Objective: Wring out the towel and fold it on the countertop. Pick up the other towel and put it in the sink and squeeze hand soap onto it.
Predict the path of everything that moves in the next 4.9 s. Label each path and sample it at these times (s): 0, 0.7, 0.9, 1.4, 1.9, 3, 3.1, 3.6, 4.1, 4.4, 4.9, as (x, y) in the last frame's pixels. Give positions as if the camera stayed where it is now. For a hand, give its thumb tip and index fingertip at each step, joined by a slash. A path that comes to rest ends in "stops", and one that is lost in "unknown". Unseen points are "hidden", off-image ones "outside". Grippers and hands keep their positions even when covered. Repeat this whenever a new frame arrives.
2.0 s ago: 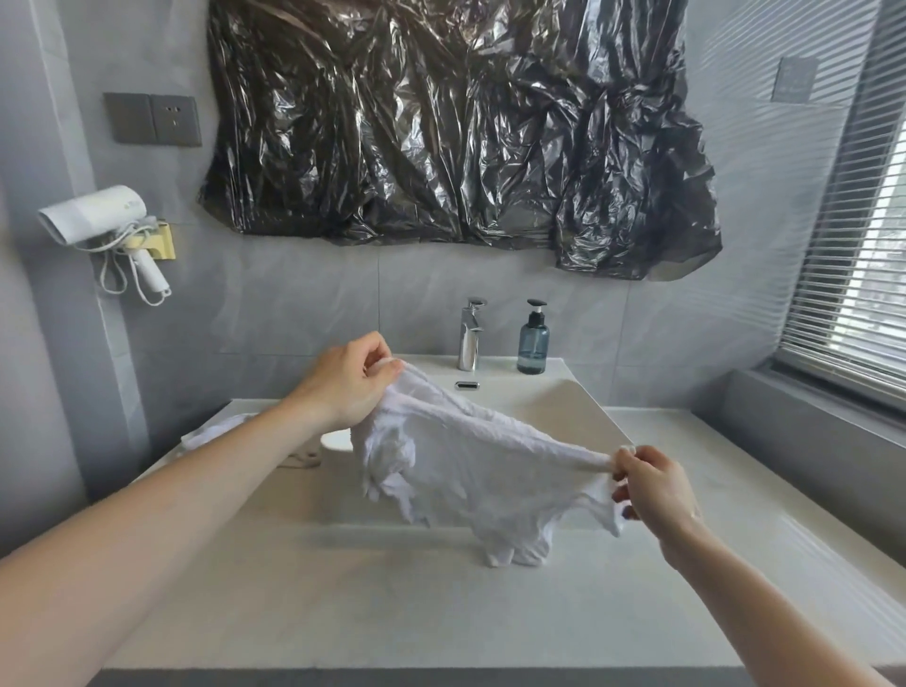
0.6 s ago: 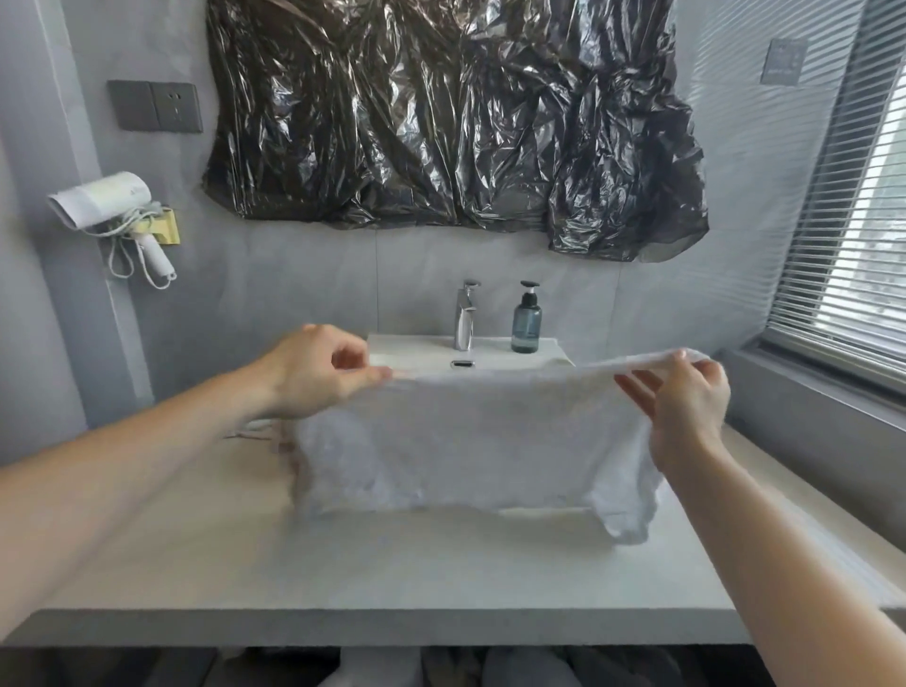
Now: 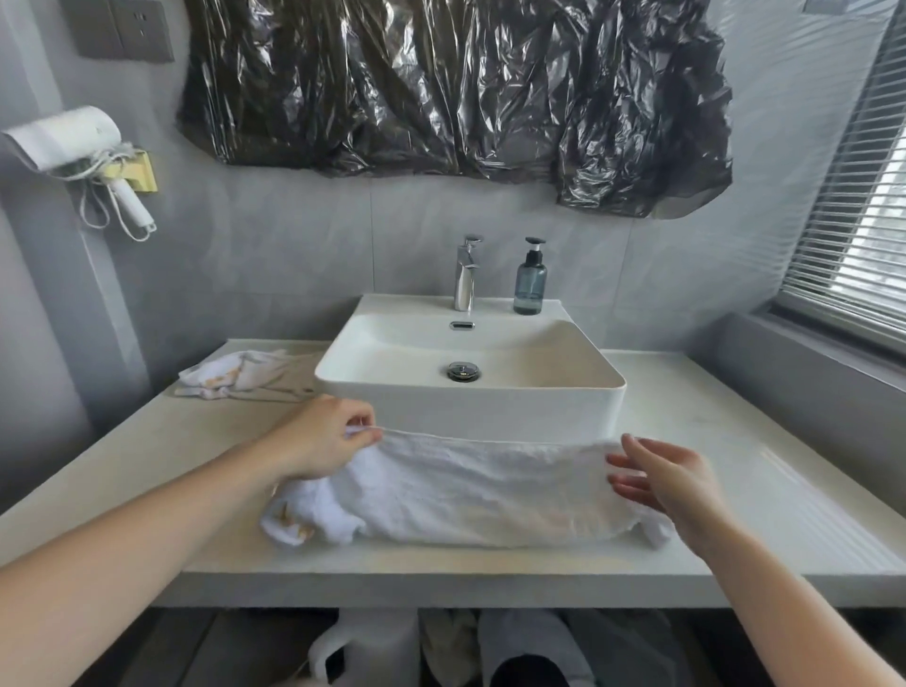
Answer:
white towel with orange print: (467, 493) (461, 502) (441, 498) (360, 496) (366, 498) (211, 417) (211, 417) (211, 417) (211, 417) (211, 417) hidden
white towel with orange print: (248, 375) (248, 375) (248, 375) (248, 375) (248, 375) (260, 364) (267, 366) (257, 367) (294, 220) (402, 245) (470, 330)
left hand: (378, 431)/(364, 440) (403, 512)/(407, 466) (402, 515)/(413, 474) (283, 426)/(299, 424) (333, 478)/(312, 459) (251, 361)/(240, 353) (272, 359)/(244, 353) (260, 358)/(240, 360) (293, 168)/(275, 182) (403, 178)/(374, 200) (461, 304)/(432, 307)
right hand: (621, 440)/(619, 446) (601, 496)/(613, 501) (560, 459)/(557, 468) (351, 426)/(357, 432) (437, 505)/(449, 470) (371, 356)/(370, 346) (378, 362)/(382, 354) (378, 367)/(380, 358) (379, 274)/(403, 254) (442, 221)/(457, 217) (518, 281)/(530, 299)

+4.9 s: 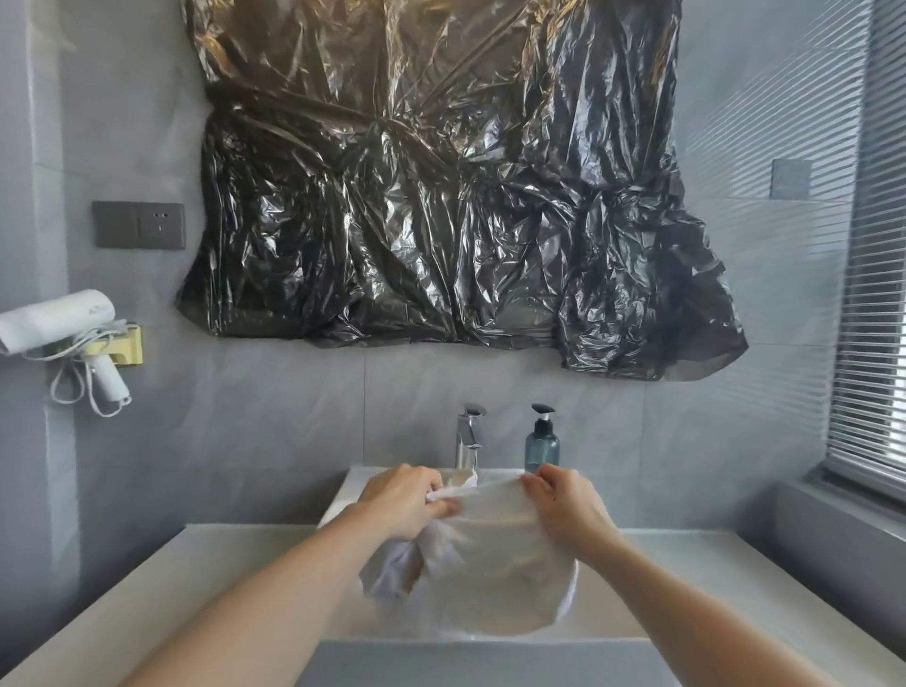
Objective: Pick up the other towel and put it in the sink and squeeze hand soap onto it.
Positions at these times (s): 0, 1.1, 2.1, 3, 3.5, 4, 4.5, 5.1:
white towel with orange print: (474, 559) (499, 607) (481, 589) (481, 587) (481, 588) (481, 589) (482, 589) (493, 576)
blue soap pump bottle: (542, 443) (541, 456) (550, 538) (545, 547) (543, 547) (541, 549) (540, 542) (539, 468)
left hand: (463, 503)/(426, 509) (490, 555)/(499, 556) (480, 525)/(480, 534) (478, 515)/(479, 527) (479, 519)/(473, 529) (479, 516)/(477, 531) (479, 518)/(469, 526) (470, 514)/(469, 529)
right hand: (530, 474)/(548, 501) (543, 390)/(535, 415) (526, 473)/(512, 492) (515, 485)/(504, 509) (516, 487)/(505, 511) (513, 493)/(500, 517) (517, 491)/(503, 511) (548, 403)/(536, 433)

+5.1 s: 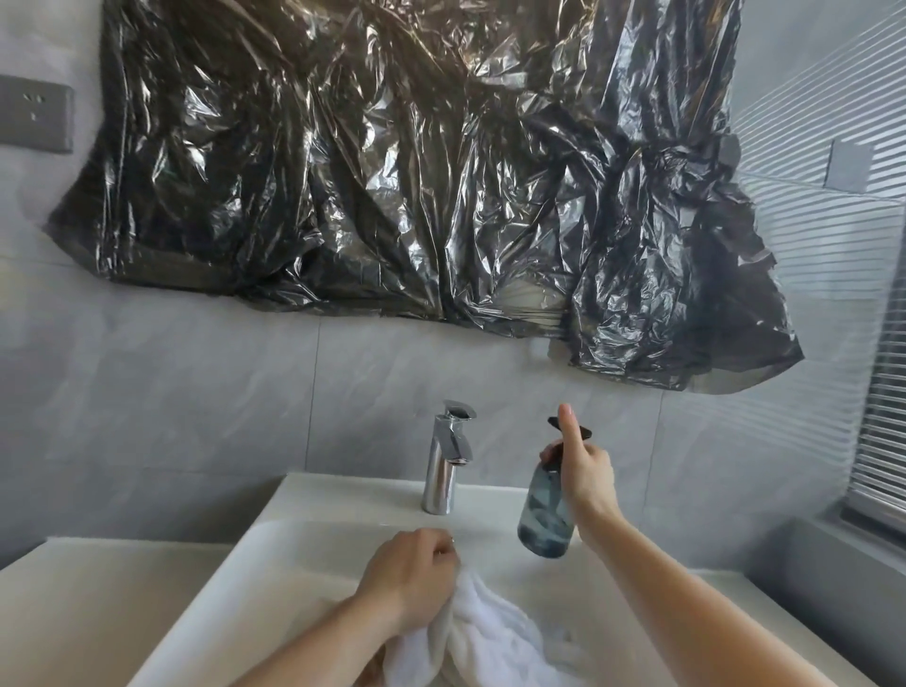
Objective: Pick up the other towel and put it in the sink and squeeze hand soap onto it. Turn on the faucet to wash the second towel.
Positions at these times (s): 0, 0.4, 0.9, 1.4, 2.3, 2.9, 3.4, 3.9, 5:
white towel with orange print: (467, 637) (462, 635) (454, 670) (467, 646) (438, 654) (439, 630) (433, 626) (445, 623) (442, 606)
blue soap pump bottle: (551, 500) (537, 472) stops
left hand: (443, 553)/(440, 574) (444, 556)/(447, 565) (462, 591)/(418, 603) (429, 629)/(401, 619) (394, 585)/(393, 593) (438, 505)/(456, 545) (445, 491)/(449, 519) (453, 495)/(465, 527) (410, 526)/(411, 542)
right hand: (560, 408)/(538, 447) (525, 416)/(546, 435) (509, 567)/(516, 550) (461, 419)/(460, 402) (458, 624)/(484, 638) (452, 509)/(461, 541) (445, 517)/(442, 533) (469, 516)/(468, 525) (484, 522)/(488, 540)

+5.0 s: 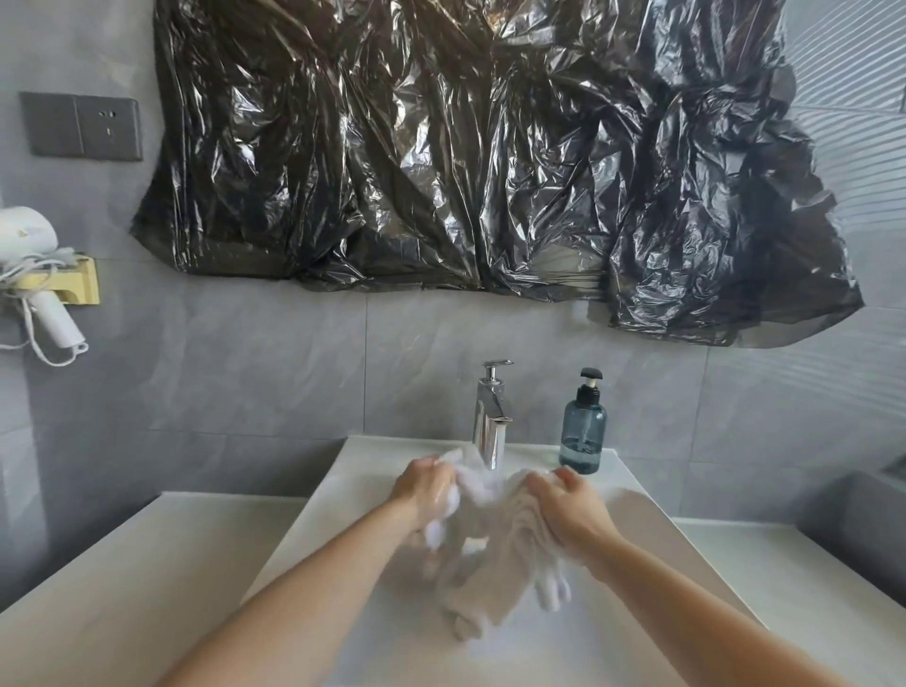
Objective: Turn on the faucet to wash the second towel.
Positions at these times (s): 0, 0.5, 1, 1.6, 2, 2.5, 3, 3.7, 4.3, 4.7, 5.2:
white towel with orange print: (493, 545) (492, 557) (498, 560) (490, 582) (489, 576) (491, 549) (487, 570) (495, 570) (479, 582) (498, 521) (480, 523)
left hand: (461, 477)/(462, 492) (489, 458)/(502, 485) (496, 460)/(505, 482) (449, 542)/(437, 530) (443, 547)/(442, 549) (498, 454)/(498, 471) (490, 451)/(491, 475) (496, 465)/(501, 486) (453, 567)/(446, 536) (475, 445)/(485, 484) (479, 468)/(486, 487)
right hand: (528, 473)/(532, 490) (494, 454)/(490, 474) (521, 441)/(516, 457) (518, 527)/(529, 520) (510, 519)/(531, 532) (491, 454)/(500, 474) (496, 451)/(491, 472) (512, 451)/(508, 475) (499, 580)/(511, 582) (506, 467)/(523, 473) (489, 462)/(499, 468)

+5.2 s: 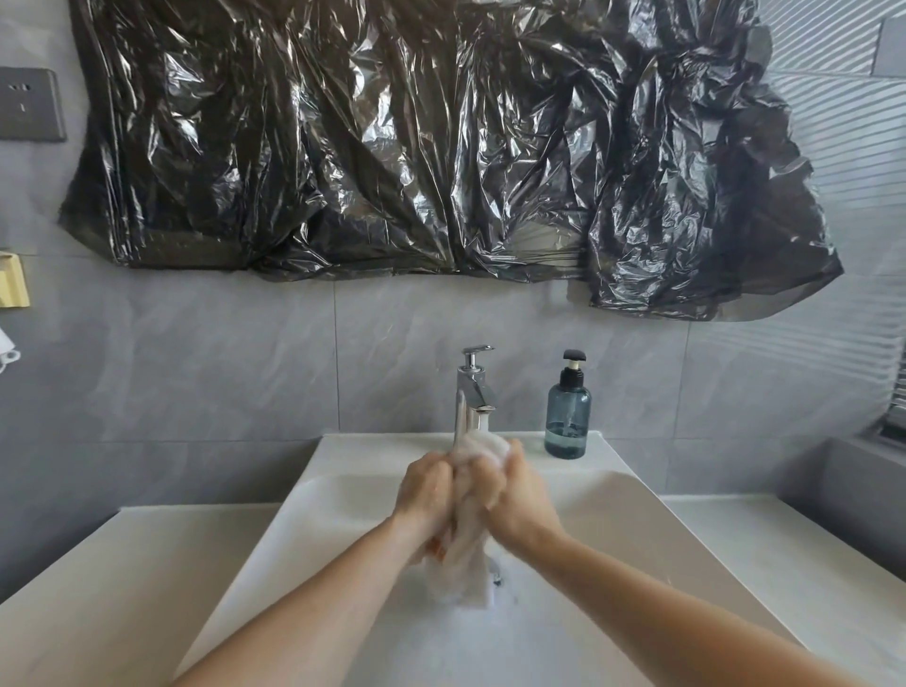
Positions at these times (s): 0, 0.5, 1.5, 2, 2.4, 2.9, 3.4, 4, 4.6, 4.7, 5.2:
white towel with orange print: (467, 521) (481, 533) (453, 564) (456, 573) (476, 571) (483, 586) (476, 535) (477, 537) (478, 540) (479, 527) (495, 590)
left hand: (463, 463)/(472, 482) (471, 474)/(467, 500) (461, 451)/(471, 476) (479, 474)/(482, 493) (487, 475)/(470, 507) (445, 530)/(441, 525) (451, 453)/(474, 466) (470, 458)/(488, 481) (467, 440)/(476, 477) (466, 432)/(476, 483) (477, 557)/(463, 512)
right hand: (474, 456)/(484, 461) (503, 466)/(517, 480) (462, 448)/(471, 462) (477, 480)/(478, 484) (518, 471)/(533, 492) (501, 519)/(505, 524) (496, 438)/(500, 460) (498, 435)/(492, 459) (492, 443)/(490, 465) (491, 451)/(501, 479) (509, 553)/(518, 526)

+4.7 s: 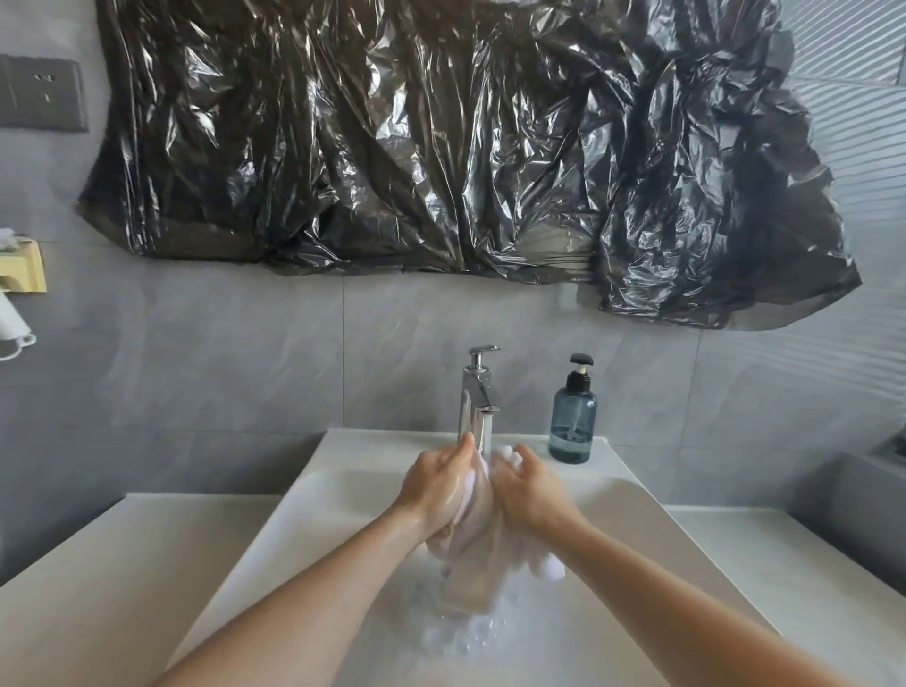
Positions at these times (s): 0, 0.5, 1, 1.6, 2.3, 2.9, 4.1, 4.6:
white towel with orange print: (478, 527) (493, 591) (461, 525) (457, 537) (490, 524) (490, 567) (473, 507) (474, 536)
left hand: (469, 431)/(477, 482) (475, 557)/(463, 511) (477, 459)/(469, 479) (470, 451)/(474, 478) (495, 460)/(494, 493) (461, 579)/(454, 541) (466, 456)/(483, 455) (475, 478)/(485, 495)
right hand: (493, 451)/(502, 479) (508, 554)/(518, 528) (459, 451)/(475, 461) (477, 467)/(482, 483) (510, 451)/(511, 466) (508, 562)/(529, 533) (485, 477)/(495, 468) (505, 492)/(511, 485)

